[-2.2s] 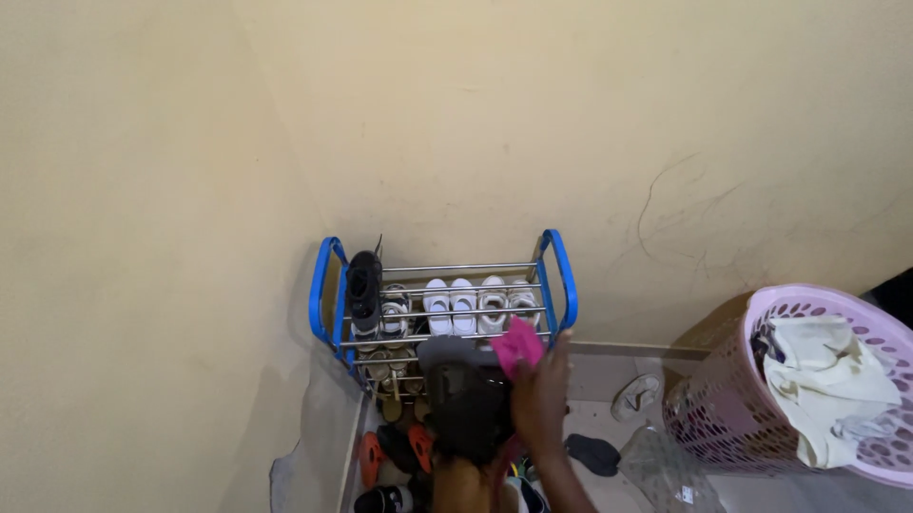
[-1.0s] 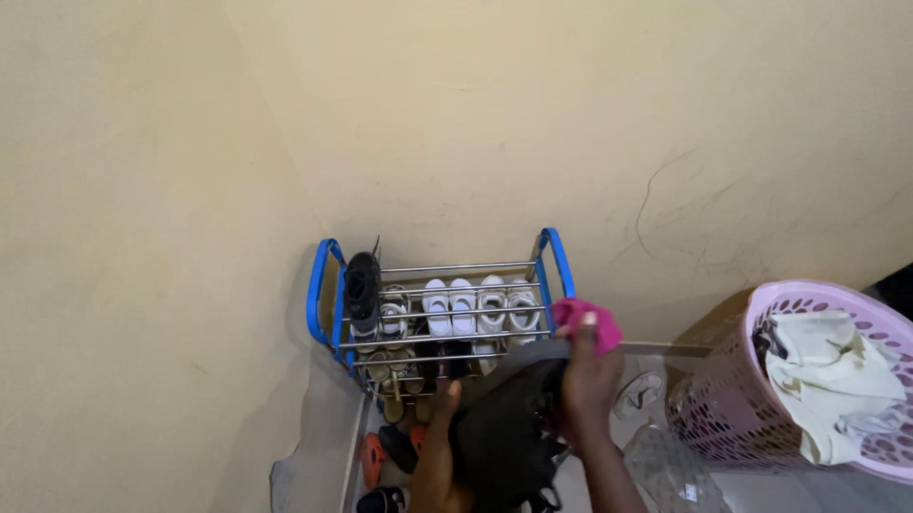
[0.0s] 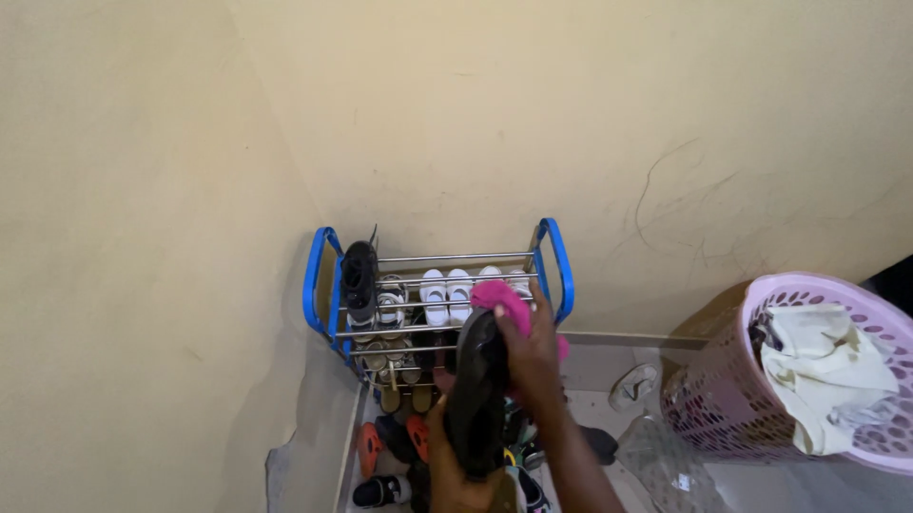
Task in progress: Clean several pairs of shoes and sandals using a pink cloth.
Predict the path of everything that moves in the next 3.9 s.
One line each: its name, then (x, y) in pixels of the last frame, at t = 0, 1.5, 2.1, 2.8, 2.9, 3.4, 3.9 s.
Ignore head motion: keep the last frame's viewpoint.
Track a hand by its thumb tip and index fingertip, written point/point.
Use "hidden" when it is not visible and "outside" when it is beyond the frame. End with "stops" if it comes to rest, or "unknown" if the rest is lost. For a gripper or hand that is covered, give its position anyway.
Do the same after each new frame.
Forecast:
black shiny boot: (478, 388) (472, 376) (475, 324) (515, 321) (523, 327) (519, 324) (495, 344)
pink cloth: (502, 304) (516, 353) (537, 338) (544, 377) (546, 379) (527, 384) (534, 422)
left hand: (447, 400)/(473, 384) (442, 463)/(460, 441) (500, 373)/(447, 324) (547, 388)/(505, 372) (548, 390)/(499, 372) (490, 386)/(476, 367) (450, 381)/(445, 375)
right hand: (498, 308)/(530, 281) (512, 375)/(510, 369) (508, 358)/(520, 351) (521, 470)/(514, 461) (523, 468)/(514, 458) (542, 390)/(516, 378) (537, 352)/(554, 348)

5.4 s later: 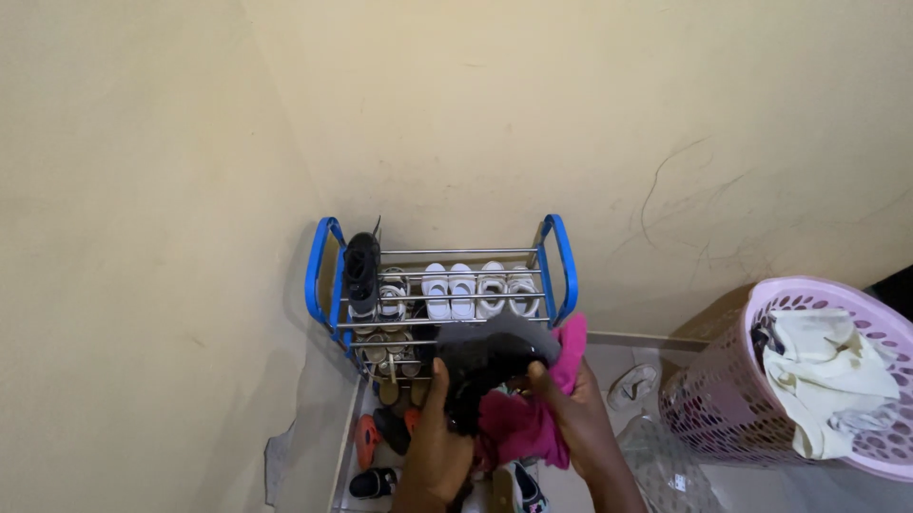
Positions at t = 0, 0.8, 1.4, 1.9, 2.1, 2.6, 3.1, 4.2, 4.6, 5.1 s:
black shiny boot: (492, 361) (490, 371) (498, 345) (507, 324) (537, 351) (536, 374) (517, 383) (507, 378) (480, 368) (484, 356)
pink cloth: (531, 416) (526, 453) (578, 413) (528, 450) (533, 461) (537, 474) (546, 479) (558, 459) (530, 369) (460, 382)
left hand: (461, 392)/(470, 360) (417, 363)/(445, 376) (420, 344)/(467, 331) (419, 343)/(459, 334) (409, 347)/(453, 336) (496, 356)/(493, 342) (514, 430)/(498, 422) (494, 408)/(489, 428) (489, 413)/(476, 444) (477, 407)/(471, 424)
right hand: (542, 361)/(535, 345) (564, 364)/(543, 366) (522, 400)/(560, 346) (573, 377)/(578, 349) (614, 373)/(561, 374) (585, 389)/(540, 388) (582, 382)/(542, 389) (590, 368)/(555, 381) (541, 357)/(547, 345) (473, 398)/(477, 386)

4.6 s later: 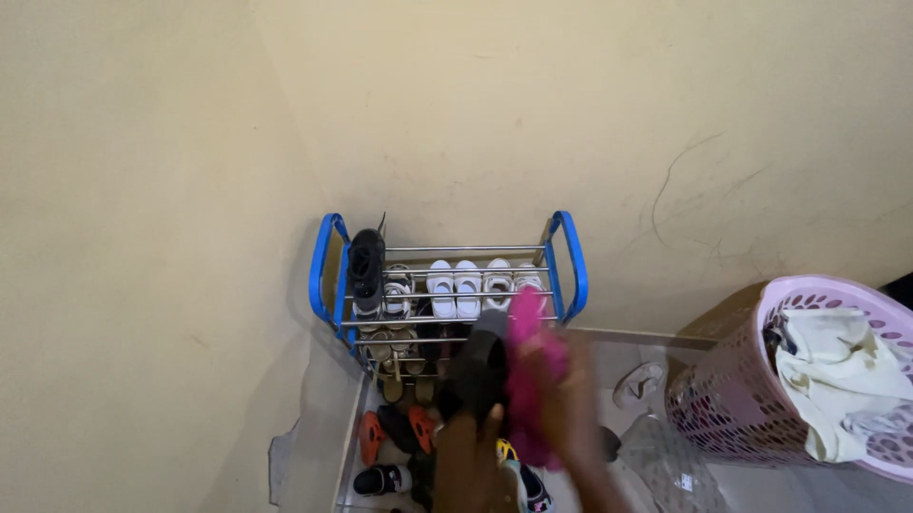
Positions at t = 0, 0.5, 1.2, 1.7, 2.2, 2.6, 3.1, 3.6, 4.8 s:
black shiny boot: (479, 370) (483, 358) (454, 370) (457, 369) (458, 370) (455, 371) (458, 368) (461, 366) (472, 374)
pink cloth: (529, 370) (459, 383) (495, 381) (502, 416) (500, 387) (499, 398) (515, 397) (495, 367) (518, 366)
left hand: (488, 415)/(476, 446) (477, 409)/(471, 426) (454, 391)/(459, 389) (441, 388)/(452, 388) (447, 393)/(446, 400) (437, 394)/(449, 390) (439, 384)/(445, 382) (455, 385)/(466, 394) (439, 386)/(466, 392)
right hand: (540, 358)/(546, 345) (473, 399)/(477, 388) (491, 395)/(500, 382) (488, 407)/(494, 392) (486, 376)/(495, 370) (485, 386)/(495, 376) (497, 378)/(512, 356) (490, 372)/(488, 361) (500, 363)/(504, 353)

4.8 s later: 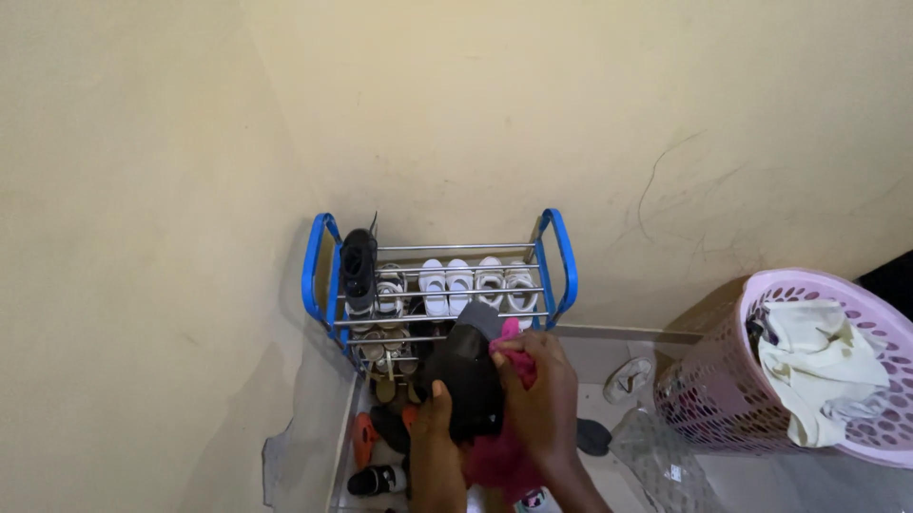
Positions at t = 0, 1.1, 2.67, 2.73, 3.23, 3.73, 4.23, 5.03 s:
black shiny boot: (466, 370) (474, 389) hidden hidden (479, 372) (492, 375) (534, 363) (526, 391)
pink cloth: (514, 363) (507, 348) (486, 405) (494, 412) (528, 422) (524, 437) (517, 445) (510, 467)
left hand: (434, 383)/(460, 388) (505, 434)/(503, 418) unknown
right hand: (496, 360)/(500, 350) (494, 346)/(491, 336) (472, 415)/(471, 401) (483, 433)/(478, 421) (538, 346)/(543, 327) (527, 335)/(497, 347) (548, 372)/(520, 362) (539, 405)/(528, 397)

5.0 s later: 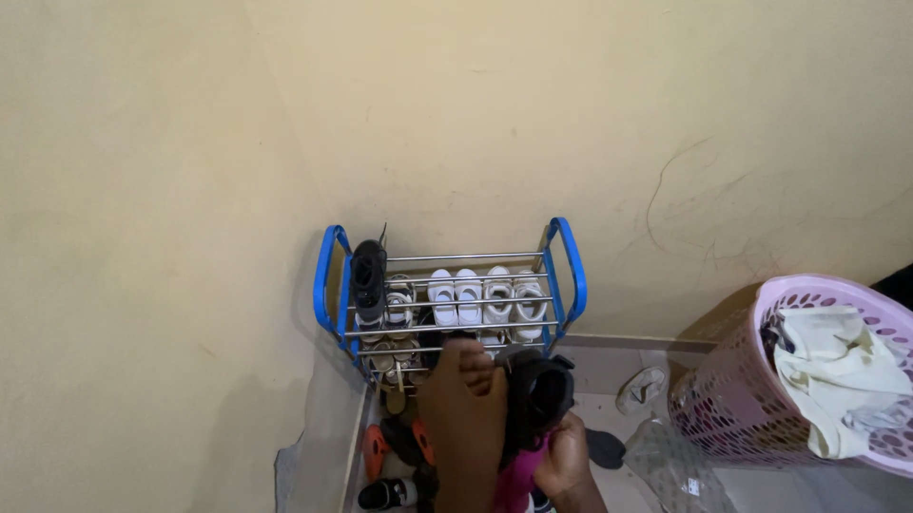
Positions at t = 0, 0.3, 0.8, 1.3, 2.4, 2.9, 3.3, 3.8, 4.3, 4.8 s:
black shiny boot: (534, 396) (521, 390) (494, 432) (495, 425) (439, 409) (472, 433) (481, 414) (469, 404) (478, 390) (457, 354)
pink cloth: (519, 473) (539, 457) (499, 357) (478, 327) (499, 384) (546, 418) (535, 374) (510, 355) (513, 326) (492, 292)
left hand: (499, 369)/(476, 344) (530, 395)/(499, 362) (460, 391)/(435, 384) (465, 400)/(466, 394) (409, 434)/(414, 431) (452, 487)/(432, 470) unknown
right hand: (547, 410)/(535, 402) (563, 394)/(542, 374) (498, 361)/(511, 320) (474, 313)/(483, 314) (494, 407)/(499, 384) (515, 421)/(547, 390) (508, 357)/(526, 327) (507, 358)/(519, 325) (510, 335)/(516, 311) (486, 295)/(495, 267)

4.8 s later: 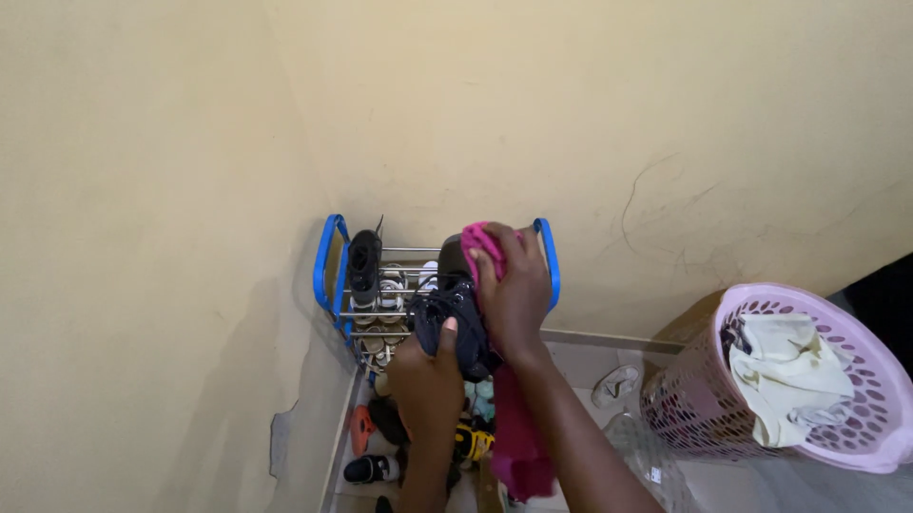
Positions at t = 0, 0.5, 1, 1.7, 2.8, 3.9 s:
black shiny boot: (454, 306) (463, 320) (458, 329) (462, 338) (445, 341) (423, 339)
pink cloth: (484, 252) (518, 335) (487, 314) (493, 281) (501, 347) (482, 325)
left hand: (453, 321)/(444, 333) (449, 331)/(436, 351) (449, 342)/(439, 355) (456, 349)/(445, 364) (438, 355)/(428, 365) (410, 357)/(416, 367)
right hand: (478, 255)/(486, 232) (523, 344)/(523, 321) (493, 344)/(484, 312) (482, 285)/(494, 267) (498, 363)/(509, 341) (479, 342)/(486, 317)

